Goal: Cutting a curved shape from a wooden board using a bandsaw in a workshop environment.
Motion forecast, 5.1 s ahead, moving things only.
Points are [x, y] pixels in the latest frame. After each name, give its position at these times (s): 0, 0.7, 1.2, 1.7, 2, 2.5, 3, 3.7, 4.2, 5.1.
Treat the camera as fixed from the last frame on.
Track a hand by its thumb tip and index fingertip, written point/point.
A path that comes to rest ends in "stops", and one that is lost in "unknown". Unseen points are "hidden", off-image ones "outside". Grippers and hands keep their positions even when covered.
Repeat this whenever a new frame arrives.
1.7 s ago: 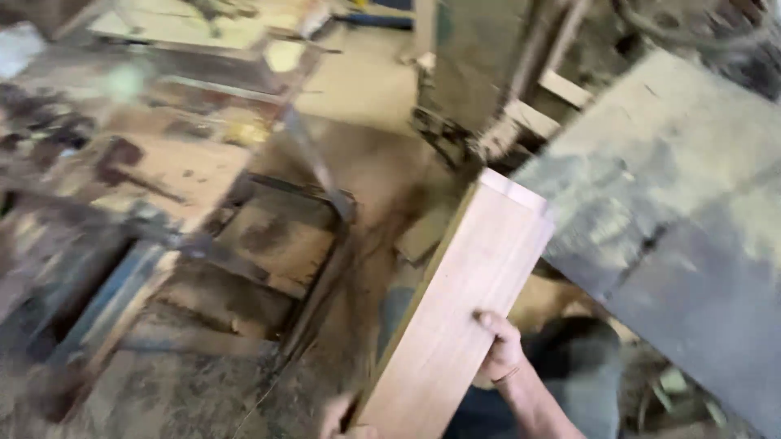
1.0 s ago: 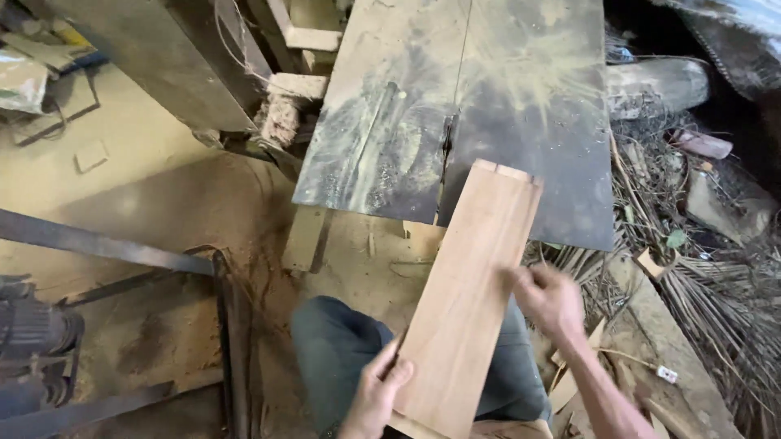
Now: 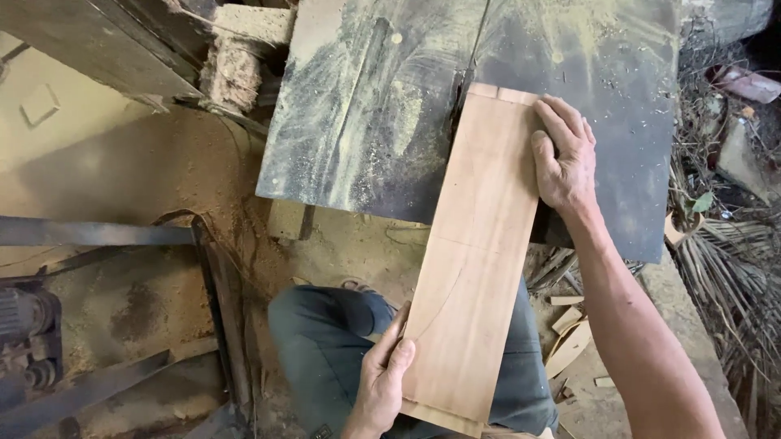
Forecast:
light wooden board with curved pencil line: [473, 257] [469, 249] [465, 246] [465, 242] [464, 242] [460, 243] [460, 245] [462, 242] [462, 240] [453, 240]
left hand: [408, 339]/[407, 307] [400, 334]/[403, 302] [397, 331]/[400, 299] [393, 326]/[398, 293] [390, 323]/[397, 292] [384, 319]/[391, 288] [384, 317]/[392, 286] [387, 316]/[393, 284] [386, 314]/[393, 282] [370, 327]/[372, 301]
right hand: [540, 136]/[534, 104] [535, 127]/[530, 104] [534, 125]/[528, 104] [536, 120]/[528, 101] [535, 123]/[529, 104] [538, 123]/[531, 104] [538, 122]/[530, 104] [538, 119]/[531, 101] [538, 116]/[532, 99] [537, 123]/[534, 102]

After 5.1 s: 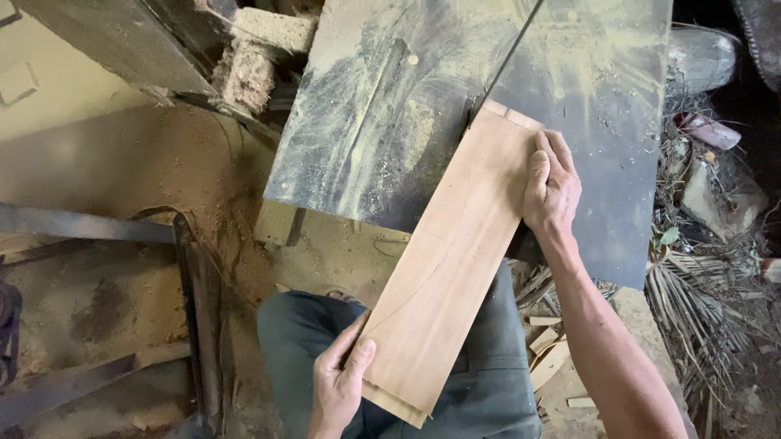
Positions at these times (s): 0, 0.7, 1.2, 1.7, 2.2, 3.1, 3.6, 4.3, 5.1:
light wooden board with curved pencil line: [456, 256] [458, 249] [456, 246] [445, 242] [438, 240] [436, 236] [442, 235] [444, 232] [444, 229]
left hand: [370, 338]/[371, 311] [363, 329]/[364, 304] [360, 325]/[361, 301] [341, 314]/[343, 292] [331, 307]/[333, 287] [329, 298]/[332, 281] [336, 302]/[338, 283] [340, 300]/[341, 282] [338, 293]/[341, 275]

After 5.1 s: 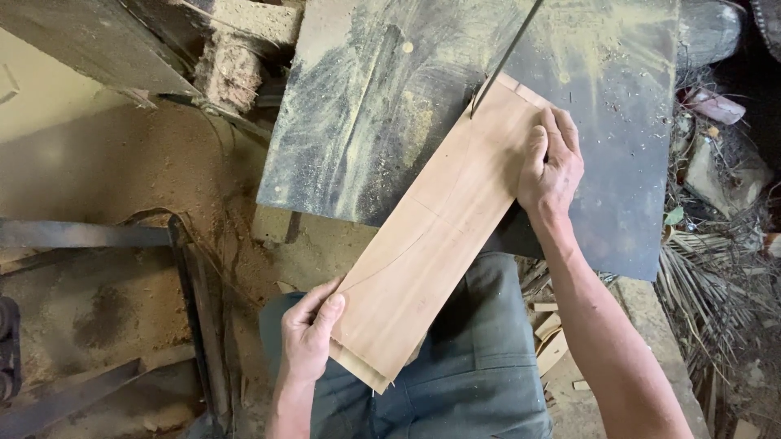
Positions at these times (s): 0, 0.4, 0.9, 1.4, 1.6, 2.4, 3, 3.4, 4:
light wooden board with curved pencil line: [445, 228] [441, 232] [447, 224] [447, 220] [447, 220] [447, 216] [448, 213] stops
left hand: [338, 299]/[341, 280] [334, 300]/[336, 280] [339, 293]/[343, 274] [339, 288]/[343, 270] [339, 287]/[342, 269] [339, 283]/[341, 264] [340, 280]/[342, 261] stops
right hand: [541, 131]/[545, 111] [540, 136]/[537, 120] [543, 127]/[546, 108] [544, 125]/[549, 106] [544, 124]/[549, 105] [545, 121]/[549, 101] [546, 119]/[548, 100] stops

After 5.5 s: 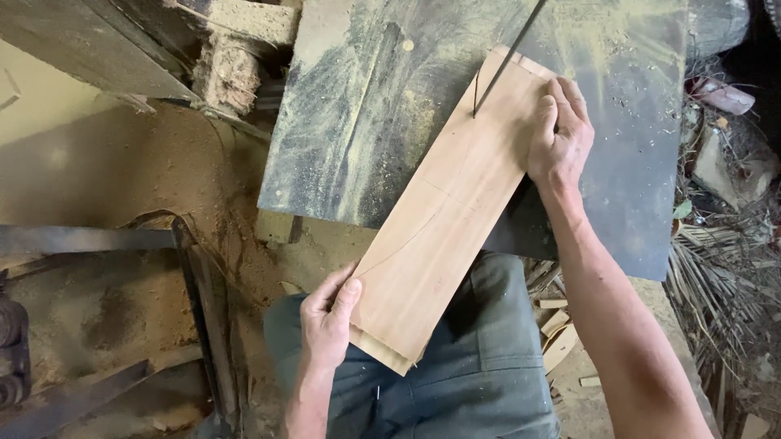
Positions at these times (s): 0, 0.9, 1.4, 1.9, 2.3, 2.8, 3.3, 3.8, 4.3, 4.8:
light wooden board with curved pencil line: [456, 206] [460, 202] [460, 198] [463, 195] [463, 193] [465, 189] [465, 186] [466, 182] [469, 179] [470, 174]
left hand: [355, 284]/[356, 264] [359, 281]/[360, 260] [363, 279]/[361, 258] [364, 276]/[363, 255] [366, 275]/[364, 254] [369, 272]/[367, 251] [372, 270]/[370, 250] [379, 274]/[375, 253] [382, 270]/[378, 250] [385, 268]/[380, 246]
right hand: [551, 101]/[553, 81] [552, 94]/[550, 74] [553, 91]/[546, 70] [552, 86]/[550, 66] [550, 81]/[547, 63] [553, 81]/[551, 59] [553, 75]/[549, 53] [551, 66]/[548, 49] [552, 63]/[547, 45] [551, 57]/[547, 41]

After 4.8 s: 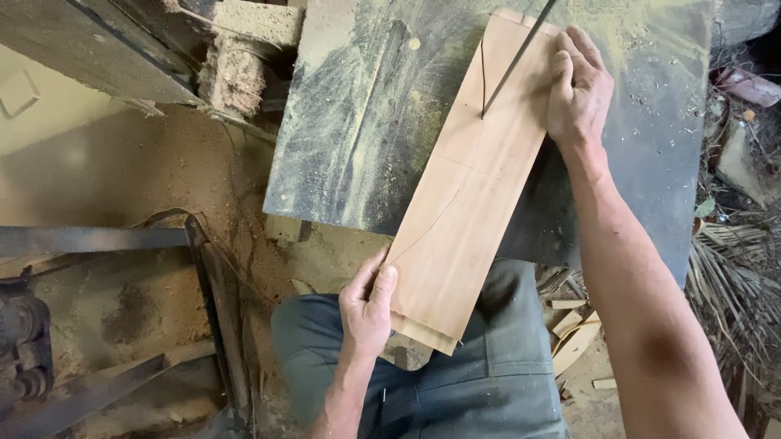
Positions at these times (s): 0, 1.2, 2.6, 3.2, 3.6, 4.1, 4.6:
light wooden board with curved pencil line: [477, 176] [480, 173] [482, 165] [483, 163] [484, 161] [485, 156] [487, 151]
left hand: [390, 272]/[385, 249] [392, 258]/[391, 239] [397, 253]/[395, 232] [399, 251]/[397, 231] [404, 250]/[399, 230] [408, 250]/[402, 228] [416, 248]/[406, 223]
right hand: [564, 52]/[559, 34] [517, 161]/[539, 124] [518, 151]/[538, 112] [519, 147]/[538, 108] [521, 144]/[539, 105] [522, 138]/[538, 99] [524, 132]/[538, 91]

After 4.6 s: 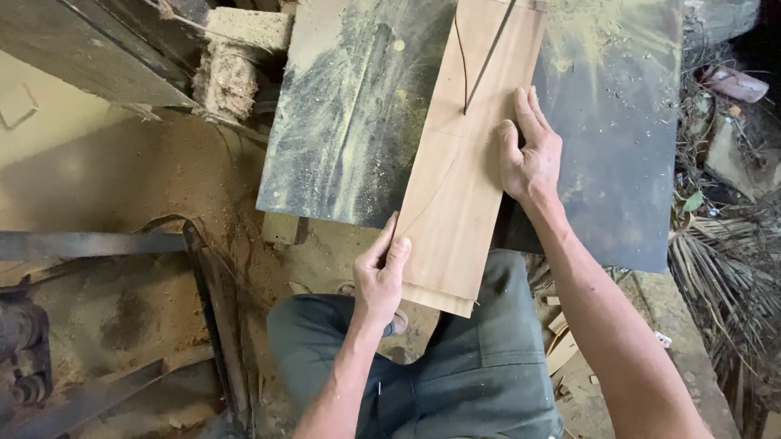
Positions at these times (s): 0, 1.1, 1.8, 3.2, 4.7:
light wooden board with curved pencil line: [472, 146] [472, 138] [473, 134] [475, 128] [475, 121]
left hand: [406, 240]/[396, 217] [411, 234]/[402, 210] [413, 232]/[401, 208] [419, 228]/[406, 205] [421, 214]/[411, 204]
right hand: [507, 127]/[519, 88] [509, 120]/[520, 79] [510, 110]/[519, 77] [512, 104]/[517, 69] [467, 281]/[490, 182]

